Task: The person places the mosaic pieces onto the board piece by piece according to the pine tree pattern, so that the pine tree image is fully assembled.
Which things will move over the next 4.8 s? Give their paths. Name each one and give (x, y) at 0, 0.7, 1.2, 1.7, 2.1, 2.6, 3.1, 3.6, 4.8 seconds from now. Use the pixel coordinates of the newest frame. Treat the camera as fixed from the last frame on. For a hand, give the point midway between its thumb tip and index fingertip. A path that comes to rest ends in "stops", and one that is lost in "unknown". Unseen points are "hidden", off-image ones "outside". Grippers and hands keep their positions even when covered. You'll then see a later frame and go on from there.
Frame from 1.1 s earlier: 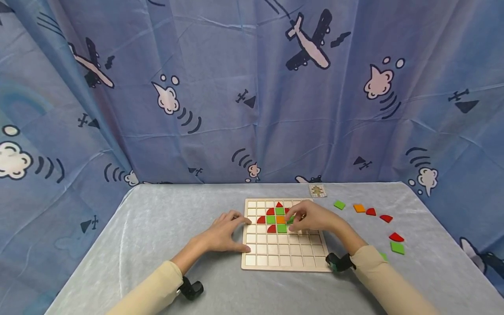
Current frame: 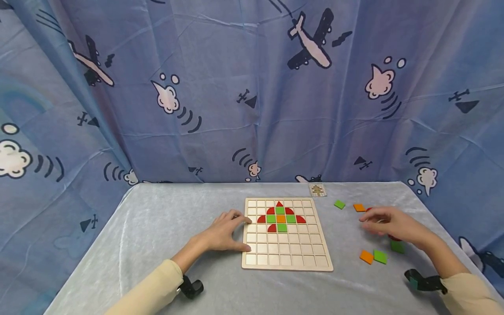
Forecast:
red quarter-circle tile: (395, 239) (395, 239) (394, 235) (391, 233) (378, 230) (360, 228) (342, 225) (328, 223) (299, 226)
right hand: (369, 223) (401, 231) (401, 235) (398, 235) (384, 231) (365, 226) (347, 223) (333, 222) (308, 222)

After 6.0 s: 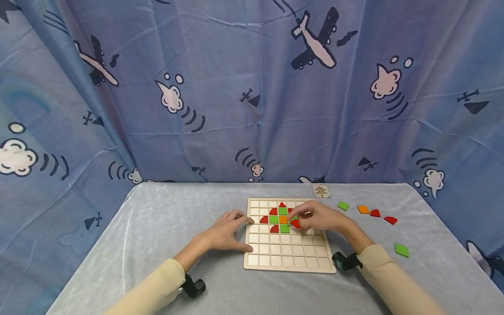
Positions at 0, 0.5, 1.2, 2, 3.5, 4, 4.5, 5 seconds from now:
right hand: (301, 222) (301, 222) (302, 225) (302, 227) (307, 224) (326, 221) (347, 218) (364, 215)

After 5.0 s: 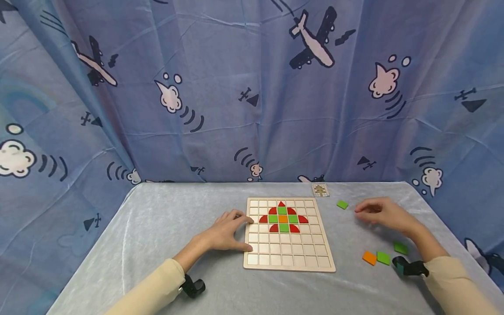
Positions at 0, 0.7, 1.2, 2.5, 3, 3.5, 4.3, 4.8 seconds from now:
orange square tile: (362, 208) (362, 208) (362, 208) (358, 209) (345, 211) (336, 216) (311, 228) (294, 234)
right hand: (363, 213) (374, 207) (370, 208) (368, 210) (354, 211) (344, 214) (320, 225) (303, 232)

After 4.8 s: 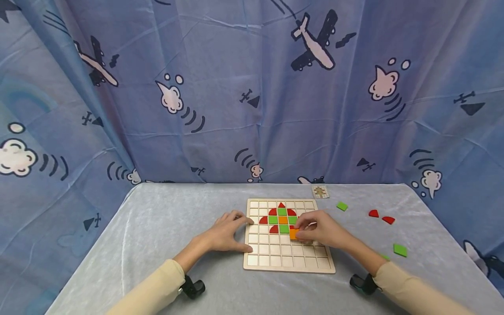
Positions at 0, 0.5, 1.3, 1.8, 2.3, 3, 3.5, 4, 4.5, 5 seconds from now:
orange square tile: (295, 234) (287, 237) stops
right hand: (304, 233) (296, 236) (294, 236) (309, 233) (336, 217) (352, 205) (350, 207) (351, 208) (350, 206) (349, 204)

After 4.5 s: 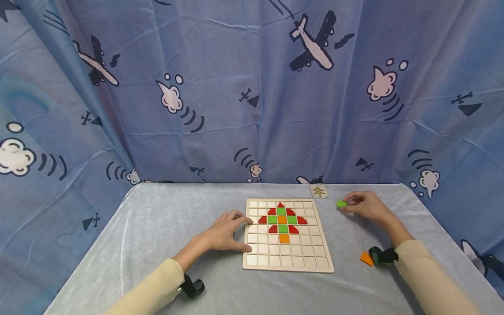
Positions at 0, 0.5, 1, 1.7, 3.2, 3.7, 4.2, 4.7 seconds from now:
green square tile: (341, 204) (339, 203) (332, 208) (316, 223) (279, 236) (276, 237) stops
right hand: (349, 206) (348, 204) (341, 208) (325, 221) (288, 234) (285, 235) stops

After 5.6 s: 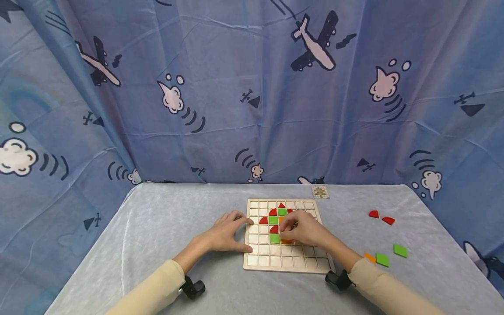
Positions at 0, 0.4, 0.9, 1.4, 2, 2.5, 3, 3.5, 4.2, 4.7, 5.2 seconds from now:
green square tile: (383, 260) (383, 260) (383, 260) (383, 260) (383, 260) (383, 259) (380, 252) (369, 237) (337, 232) (319, 235) (304, 239)
right hand: (289, 234) (315, 232) (349, 236) (372, 238) (388, 255) (387, 259) (388, 250) (375, 234) (346, 229) (327, 231) (312, 236)

